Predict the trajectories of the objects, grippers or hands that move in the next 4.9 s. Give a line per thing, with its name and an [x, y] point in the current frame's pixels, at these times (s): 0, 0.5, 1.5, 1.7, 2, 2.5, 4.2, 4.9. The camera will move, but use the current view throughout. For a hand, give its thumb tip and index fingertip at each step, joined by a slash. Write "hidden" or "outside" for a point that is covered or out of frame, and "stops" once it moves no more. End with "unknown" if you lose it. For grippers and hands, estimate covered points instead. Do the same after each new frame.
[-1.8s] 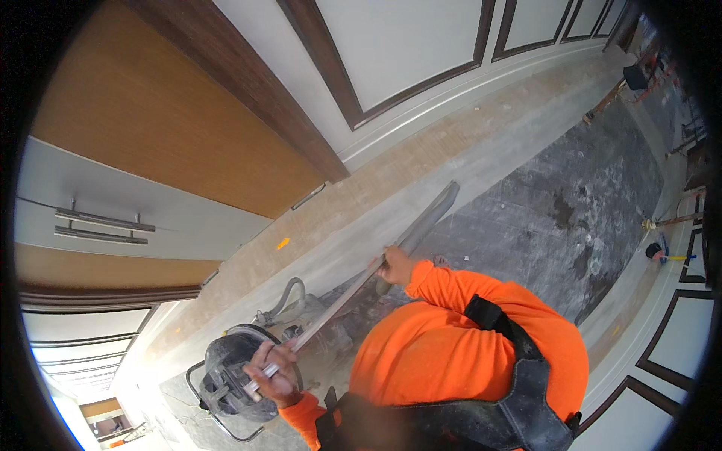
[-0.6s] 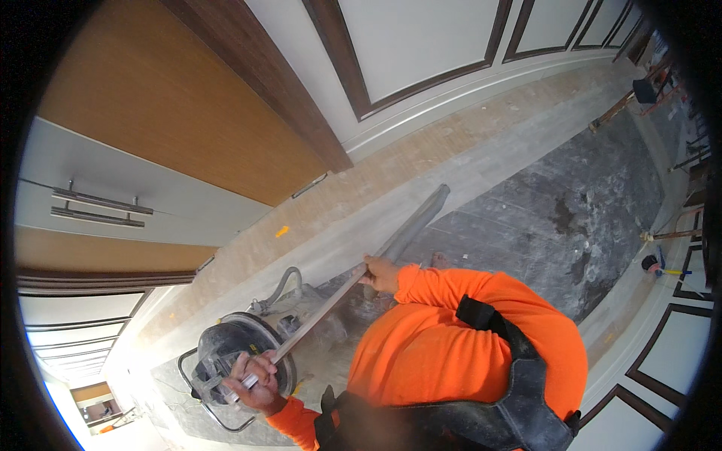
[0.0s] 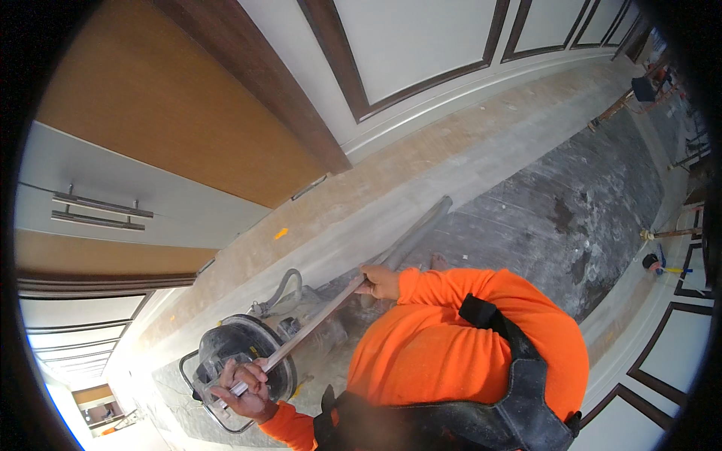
long vacuum wand with grey hose attached: [357, 283] [354, 275] [355, 268] [356, 268] [341, 283] [343, 275] [373, 255] [362, 264]
left hand: [213, 393]/[231, 360] [234, 394]/[247, 361] [256, 396]/[265, 358] [267, 389]/[278, 358] [243, 413]/[246, 379] [253, 406]/[268, 372] [276, 369]/[295, 336] [247, 387]/[271, 346]
right hand: [361, 264]/[358, 271] [358, 255]/[353, 261] [362, 243]/[359, 250] [363, 242]/[360, 247] [348, 258]/[345, 266] [352, 248]/[347, 254] [385, 227]/[383, 234] [375, 238]/[372, 243]

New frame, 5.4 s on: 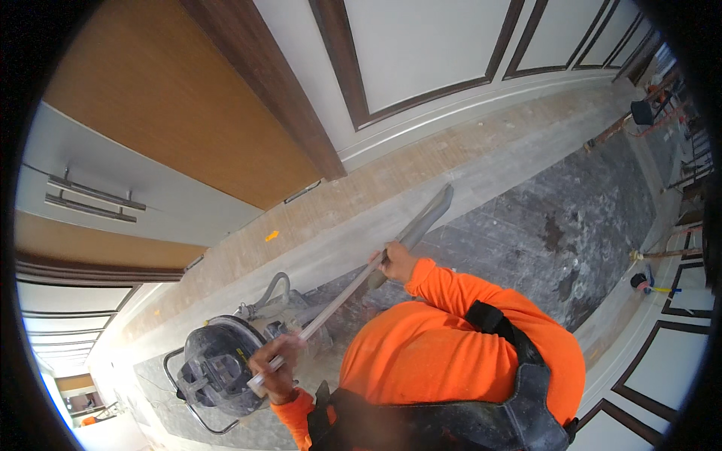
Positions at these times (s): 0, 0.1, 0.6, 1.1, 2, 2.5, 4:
long vacuum wand with grey hose attached: [371, 267] [364, 274] [367, 271] [354, 275] [398, 264] [426, 245] [450, 218]
dusty canister vacuum cleaner: [224, 361] [224, 361] [224, 361] [224, 361] [224, 361] [224, 361] [257, 358]
left hand: [259, 367]/[287, 337] [244, 380]/[270, 344] [261, 375]/[293, 350] [251, 382]/[265, 350] [356, 328]/[368, 310] [259, 341]/[237, 332] [223, 376]/[223, 386]
right hand: [385, 245]/[381, 246] [378, 252]/[374, 252] [379, 246]/[375, 248] [367, 248]/[363, 253] [426, 220]/[418, 226] [426, 223]/[424, 223] [457, 191]/[455, 196]

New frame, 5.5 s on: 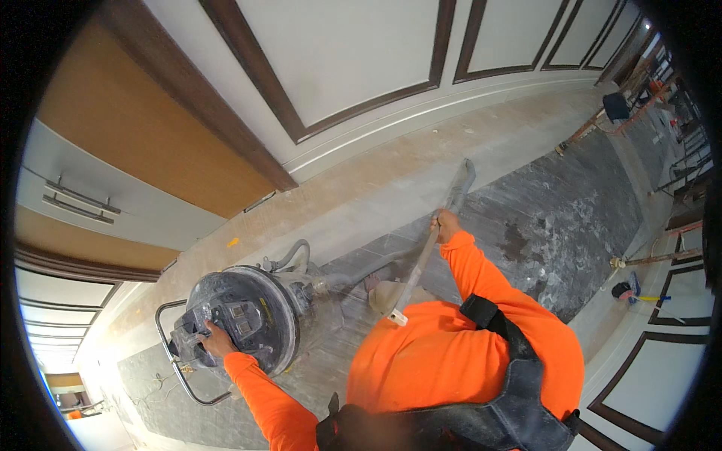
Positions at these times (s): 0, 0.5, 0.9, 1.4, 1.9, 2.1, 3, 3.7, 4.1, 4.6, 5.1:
long vacuum wand with grey hose attached: [435, 231] [455, 209] [469, 188] [459, 185] [456, 186] [455, 180] [453, 173] [459, 175] [476, 173] [490, 172] [501, 171]
dusty canister vacuum cleaner: [239, 321] [255, 302] [271, 282] [273, 284] [277, 277] [277, 280] hidden [278, 275] stops
left hand: [206, 320]/[199, 336] [219, 303]/[208, 318] [231, 291]/[220, 308] [236, 288]/[225, 308] stops
right hand: [440, 208]/[438, 211] [455, 186]/[452, 192] [464, 165]/[463, 169] [463, 160]/[461, 163] [457, 165]/[456, 168] [457, 161]/[456, 163] [453, 149]/[452, 153] [458, 152]/[458, 155] [477, 152]/[474, 155] [486, 149]/[484, 152] [495, 154]/[493, 157]

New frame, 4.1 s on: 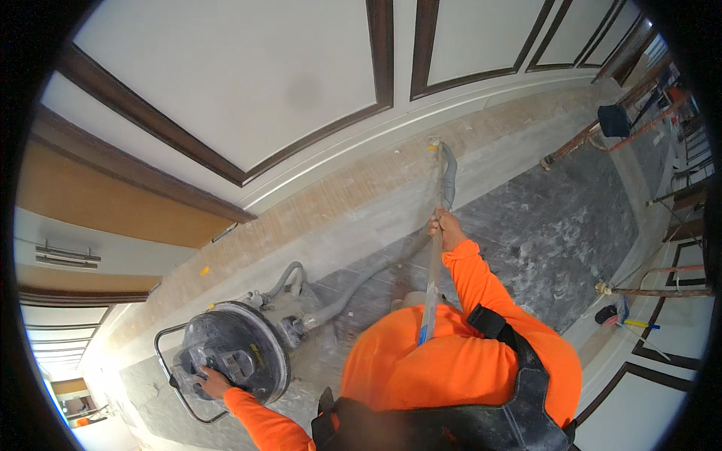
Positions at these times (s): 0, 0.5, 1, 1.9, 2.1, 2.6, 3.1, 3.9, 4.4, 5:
long vacuum wand with grey hose attached: [437, 235] [456, 229] [470, 225] [462, 248] [460, 248] [455, 251] [462, 253] [451, 241] [458, 261] [442, 253]
right hand: [439, 208]/[436, 210] [453, 200]/[450, 203] [465, 204]/[463, 207] [457, 236]/[455, 237] [453, 236]/[452, 237] [451, 251]/[452, 251] [461, 259]/[462, 253] [447, 248]/[449, 242] [457, 273]/[460, 260] [445, 268]/[447, 255]

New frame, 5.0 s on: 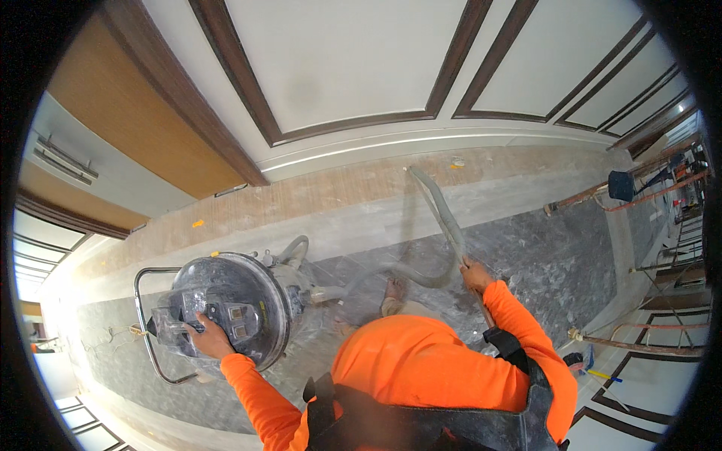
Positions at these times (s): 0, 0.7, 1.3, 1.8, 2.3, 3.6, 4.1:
long vacuum wand with grey hose attached: [461, 253] [462, 261] [447, 245] [461, 264] [458, 267] [464, 274] [467, 282]
right hand: [463, 266]/[465, 256] [463, 276]/[464, 264] [446, 257]/[448, 247] [460, 276]/[463, 265] [461, 280]/[464, 269] [462, 285]/[465, 277] [465, 294]/[468, 286]

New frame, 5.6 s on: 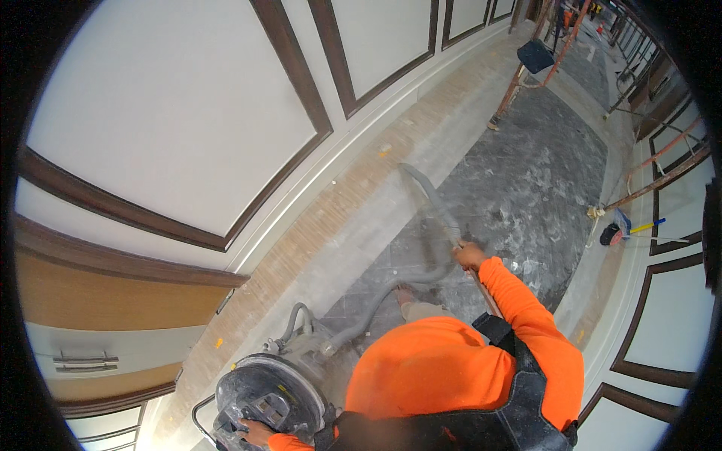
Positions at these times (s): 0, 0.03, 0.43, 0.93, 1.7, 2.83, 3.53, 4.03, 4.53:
long vacuum wand with grey hose attached: [458, 242] [460, 241] [470, 234] [462, 246] [461, 256] [472, 255] [466, 259] [473, 244] [458, 247]
left hand: [238, 418]/[238, 432] [238, 417]/[238, 431] [240, 414]/[240, 426] [239, 419]/[239, 432] [239, 417]/[240, 431] [248, 409]/[241, 409] [245, 406]/[234, 408] stops
right hand: [455, 248]/[459, 240] [456, 246]/[460, 239] [461, 242]/[463, 224] [458, 256]/[460, 250] [457, 264]/[459, 259] [464, 269]/[468, 260] [459, 266]/[461, 255] [466, 251]/[467, 243] [453, 247]/[458, 240]

